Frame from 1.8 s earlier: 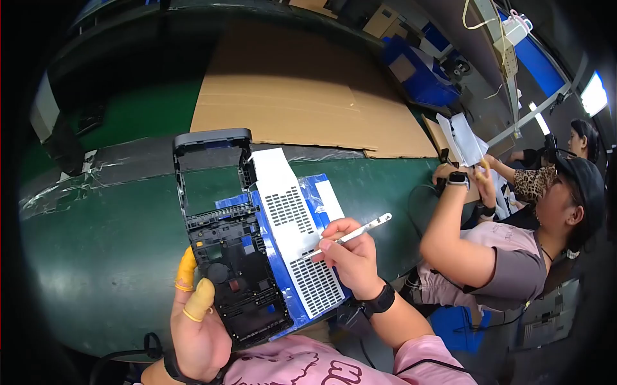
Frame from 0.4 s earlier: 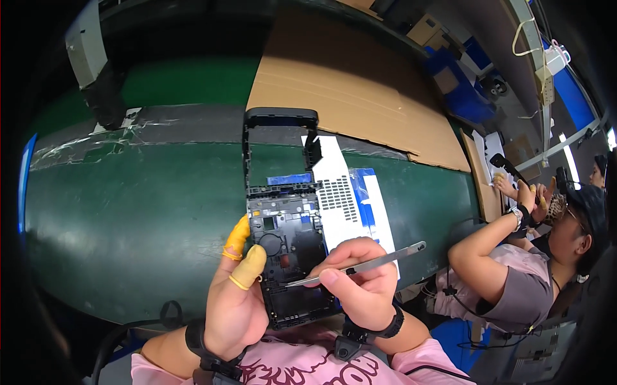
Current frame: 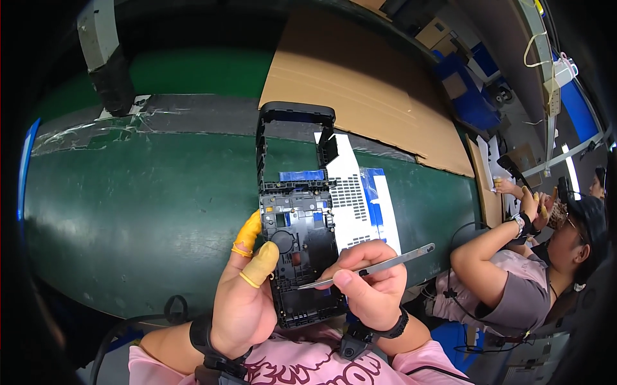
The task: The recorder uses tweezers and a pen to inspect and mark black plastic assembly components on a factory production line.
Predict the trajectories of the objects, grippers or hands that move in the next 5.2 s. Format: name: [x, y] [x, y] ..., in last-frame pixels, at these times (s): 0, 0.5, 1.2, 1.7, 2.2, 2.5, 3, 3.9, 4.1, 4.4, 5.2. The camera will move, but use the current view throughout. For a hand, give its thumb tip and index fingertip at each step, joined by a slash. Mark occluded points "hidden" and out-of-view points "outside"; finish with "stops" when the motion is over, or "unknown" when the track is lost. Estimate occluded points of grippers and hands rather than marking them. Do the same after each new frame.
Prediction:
metal tweezers: [368, 269] [366, 270] [372, 270] [397, 230] [396, 230] [413, 238] [362, 246] [357, 241] [358, 241] [361, 242] [457, 299]
black plastic housing: [300, 219] [298, 219] [300, 218] [304, 221] [303, 219] [299, 217] [295, 217] [291, 214] [290, 213] [289, 213] [207, 37]
left hand: [274, 244]/[275, 207] [273, 246]/[275, 209] [298, 292]/[276, 212] [279, 252]/[267, 211] [276, 248]/[268, 210] [277, 248]/[273, 212] [276, 253]/[272, 212] unknown
right hand: [339, 278]/[344, 262] [336, 277]/[341, 264] [340, 276]/[349, 263] [375, 233]/[380, 224] [373, 235]/[377, 226] [387, 242]/[393, 230] [333, 252]/[341, 233] [326, 249]/[330, 231] [328, 250]/[332, 231] [332, 246]/[340, 229] [441, 295]/[440, 284]

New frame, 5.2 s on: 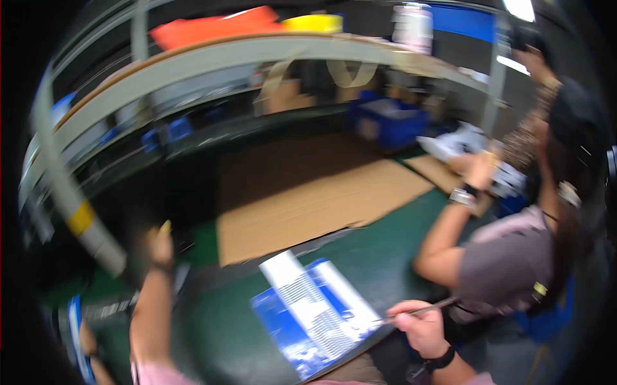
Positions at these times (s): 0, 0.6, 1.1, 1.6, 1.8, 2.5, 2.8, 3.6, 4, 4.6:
metal tweezers: [420, 311] hidden hidden [351, 229] [351, 226] [342, 233] [347, 235] [350, 216] [348, 221] [347, 225]
left hand: [167, 224]/[167, 230] [228, 260]/[221, 252] [224, 264]/[218, 251] [227, 269]/[223, 257] [227, 268]/[221, 258] [210, 315]/[207, 306] [218, 314]/[215, 305] [229, 309]/[233, 308] [248, 311]/[252, 311] [255, 315]/[256, 313]
right hand: [399, 318]/[394, 310] outside [334, 230]/[329, 234] [343, 229]/[337, 230] [344, 237]/[349, 224] [349, 235]/[347, 229] [349, 231]/[350, 224] [349, 223]/[348, 219] [347, 226]/[345, 226] [349, 227]/[348, 232]

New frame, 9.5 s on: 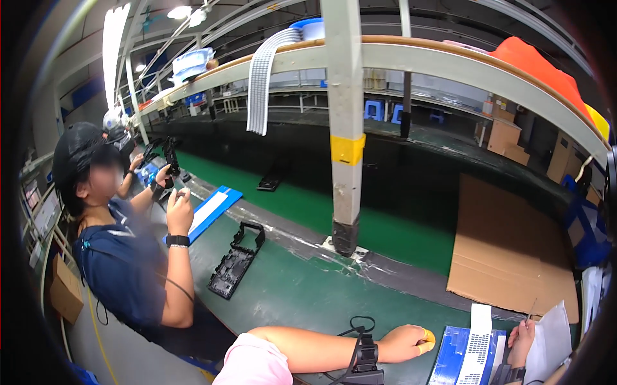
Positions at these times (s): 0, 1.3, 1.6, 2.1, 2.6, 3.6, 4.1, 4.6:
metal tweezers: [527, 319] [529, 307] [534, 307] [533, 306] [539, 328] [503, 345] [504, 344] [509, 354]
black plastic housing: hidden [562, 278] [562, 278] [510, 259] [527, 311] [476, 322] [476, 329] [464, 333]
left hand: [431, 346]/[429, 342] [425, 343]/[427, 341] [447, 326]/[449, 323] [504, 252]/[497, 254] [489, 276]/[491, 289] [428, 334]/[437, 334] [428, 336]/[441, 336] [435, 338]/[444, 337]
right hand: [526, 322]/[523, 324] [518, 319]/[519, 320] [525, 317]/[524, 318] [534, 316]/[526, 314] [538, 321]/[531, 319] [491, 345]/[492, 342] [490, 344]/[490, 343] [496, 360]/[493, 354]

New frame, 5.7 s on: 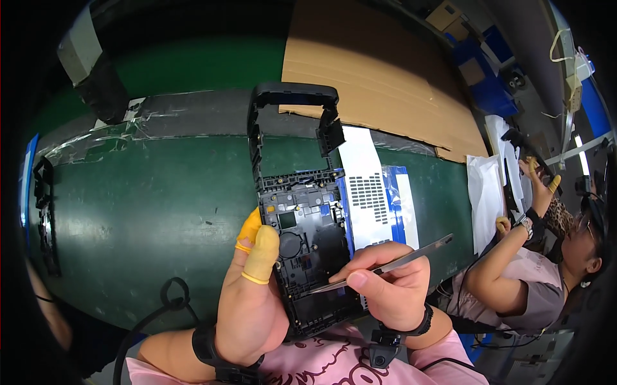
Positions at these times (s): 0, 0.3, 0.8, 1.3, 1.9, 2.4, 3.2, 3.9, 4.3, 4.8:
metal tweezers: [384, 268] [394, 265] [416, 190] [415, 190] [378, 240] [382, 237] [464, 265] [428, 206] [426, 207] [401, 263]
black plastic housing: [305, 214] [307, 205] [296, 200] [296, 203] [309, 214] [310, 212] hidden hidden hidden hidden
black plastic housing: hidden hidden hidden hidden [398, 85] [398, 85] [398, 85] [399, 92] [345, 208] [344, 215]
left hand: [274, 228]/[287, 201] [320, 298]/[275, 192] [270, 234]/[265, 190] [258, 221]/[272, 195] [279, 231]/[290, 199] [280, 229]/[294, 198] [223, 24]/[203, 18] [349, 59]/[352, 64] [265, 206]/[287, 195] [302, 227]/[316, 210]
right hand: [354, 277]/[352, 269] [363, 271]/[359, 258] [396, 186]/[394, 183] [396, 189]/[394, 185] [343, 251]/[341, 232] [347, 248]/[344, 231] [462, 260]/[461, 257] [410, 206]/[407, 203] [407, 206]/[405, 204] [372, 274]/[369, 258]

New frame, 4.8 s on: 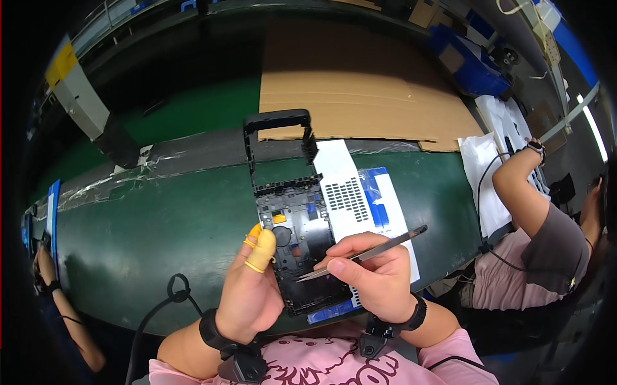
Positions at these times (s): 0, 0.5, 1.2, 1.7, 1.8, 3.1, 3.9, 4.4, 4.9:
metal tweezers: [363, 255] [359, 261] [361, 258] [410, 206] [410, 203] [355, 238] stops
black plastic housing: [293, 216] [279, 219] [285, 216] [266, 206] [273, 210] [279, 216] stops
left hand: [268, 230]/[285, 217] [259, 233]/[280, 220] [295, 286]/[280, 221] [231, 229]/[245, 209] [223, 222]/[257, 210] [245, 230]/[279, 216] [247, 232]/[276, 215] [245, 232]/[277, 215] [279, 259]/[275, 215]
right hand: [335, 267]/[332, 252] [329, 271]/[327, 256] [332, 266]/[331, 251] [388, 207]/[388, 202] [393, 202]/[393, 198] [326, 247]/[324, 229] [325, 247]/[323, 232] stops

